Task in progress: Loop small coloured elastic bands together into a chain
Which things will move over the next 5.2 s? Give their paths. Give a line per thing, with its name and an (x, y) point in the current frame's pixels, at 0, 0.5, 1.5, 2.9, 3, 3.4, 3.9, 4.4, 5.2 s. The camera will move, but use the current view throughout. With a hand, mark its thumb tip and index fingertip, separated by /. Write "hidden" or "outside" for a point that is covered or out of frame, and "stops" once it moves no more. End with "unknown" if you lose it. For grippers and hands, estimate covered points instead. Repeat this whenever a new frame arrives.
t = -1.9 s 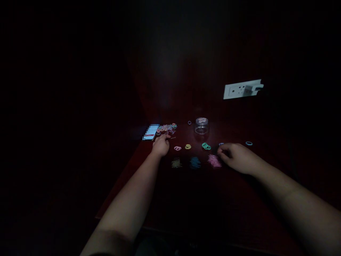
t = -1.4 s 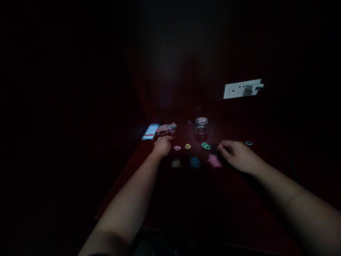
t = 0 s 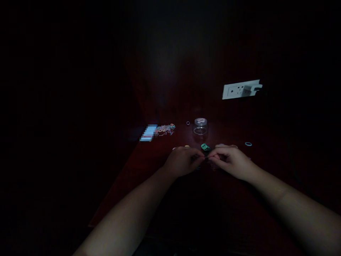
thin yellow elastic band: (206, 157) (207, 158) (207, 161) (206, 160) (206, 160) (205, 159) (206, 160) (198, 158) (173, 162)
left hand: (203, 158)/(203, 158) (203, 160)/(204, 158) (203, 161)/(204, 161) (201, 161)/(201, 161) (201, 161)/(201, 161) (199, 161)/(200, 161) (202, 161)/(203, 158) (191, 159)/(193, 159) (171, 162)/(173, 163)

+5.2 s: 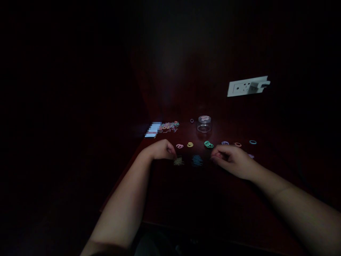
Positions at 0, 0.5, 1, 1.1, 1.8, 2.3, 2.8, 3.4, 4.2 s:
thin lilac elastic band: hidden hidden hidden hidden hidden (195, 131) (214, 145) (211, 151) (210, 152)
left hand: (174, 158)/(176, 159) (168, 141)/(169, 139) (171, 138)/(167, 133) (170, 138)/(167, 133) (168, 138)/(166, 134) (188, 141)/(193, 133) (206, 155)/(214, 150) (208, 156)/(207, 150) (205, 154)/(205, 154)
right hand: (212, 158)/(214, 162) (212, 158)/(214, 162) (212, 158)/(214, 162) (212, 158)/(214, 162) (212, 159)/(214, 163) (213, 153)/(211, 147) (216, 147)/(213, 143) (214, 151)/(215, 154) (212, 155)/(213, 155)

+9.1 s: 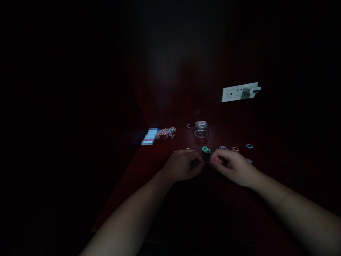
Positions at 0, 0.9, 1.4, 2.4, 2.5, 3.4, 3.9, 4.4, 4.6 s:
thin lilac elastic band: (207, 163) (235, 152) (245, 157) hidden hidden hidden hidden hidden hidden
thin yellow elastic band: hidden hidden hidden hidden hidden hidden (201, 146) (205, 156) (206, 157)
left hand: (202, 165)/(202, 164) (183, 149)/(182, 151) (174, 145)/(173, 145) (166, 143)/(168, 141) (164, 144)/(166, 140) (167, 143)/(168, 138) (197, 149)/(199, 146) (200, 156)/(205, 155) (201, 157)/(207, 157)
right hand: (210, 163)/(213, 166) (236, 151)/(239, 153) (247, 156)/(250, 159) (250, 151)/(255, 155) (251, 149)/(256, 154) (248, 149)/(251, 155) (208, 152)/(206, 143) (206, 160)/(207, 161) (208, 158)/(210, 163)

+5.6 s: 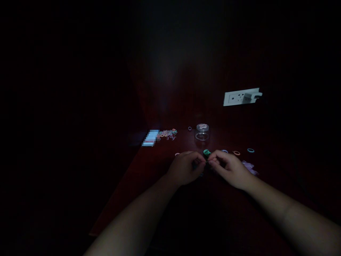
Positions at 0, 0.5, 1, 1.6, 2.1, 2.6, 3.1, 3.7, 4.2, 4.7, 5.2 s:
thin yellow elastic band: (207, 161) (207, 164) (206, 164) (206, 164) (205, 165) (186, 156) (177, 166) hidden hidden hidden hidden
left hand: (204, 164)/(205, 164) (203, 164)/(205, 165) (203, 165)/(203, 165) (201, 165)/(201, 166) (198, 167)/(200, 166) (184, 158)/(184, 159) (175, 169)/(176, 169) (170, 149)/(172, 146) (176, 144)/(177, 140) (174, 143)/(173, 139) (171, 141)/(171, 140)
right hand: (210, 161)/(210, 165) (209, 164)/(212, 169) (209, 165)/(212, 169) (210, 165)/(212, 169) (210, 165)/(212, 169) (208, 166)/(210, 170) stops

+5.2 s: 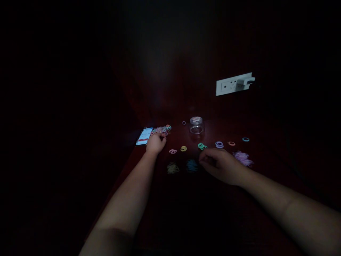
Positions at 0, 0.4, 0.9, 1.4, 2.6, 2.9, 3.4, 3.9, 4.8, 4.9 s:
thin pale elastic band: hidden (168, 136) (205, 142) (204, 149) stops
left hand: (165, 138)/(165, 137) (167, 136)/(167, 136) (200, 143)/(197, 142) (201, 150)/(197, 148) (200, 150)/(200, 150) (200, 150)/(199, 150) (201, 150)/(200, 149) (200, 151)/(201, 149) (205, 154)/(204, 152) (203, 152)/(203, 153)
right hand: (202, 163)/(202, 165) (203, 160)/(202, 162) (209, 146)/(206, 145) (207, 150)/(207, 152) (208, 149)/(206, 151) (208, 150)/(206, 150) (207, 150)/(208, 153) stops

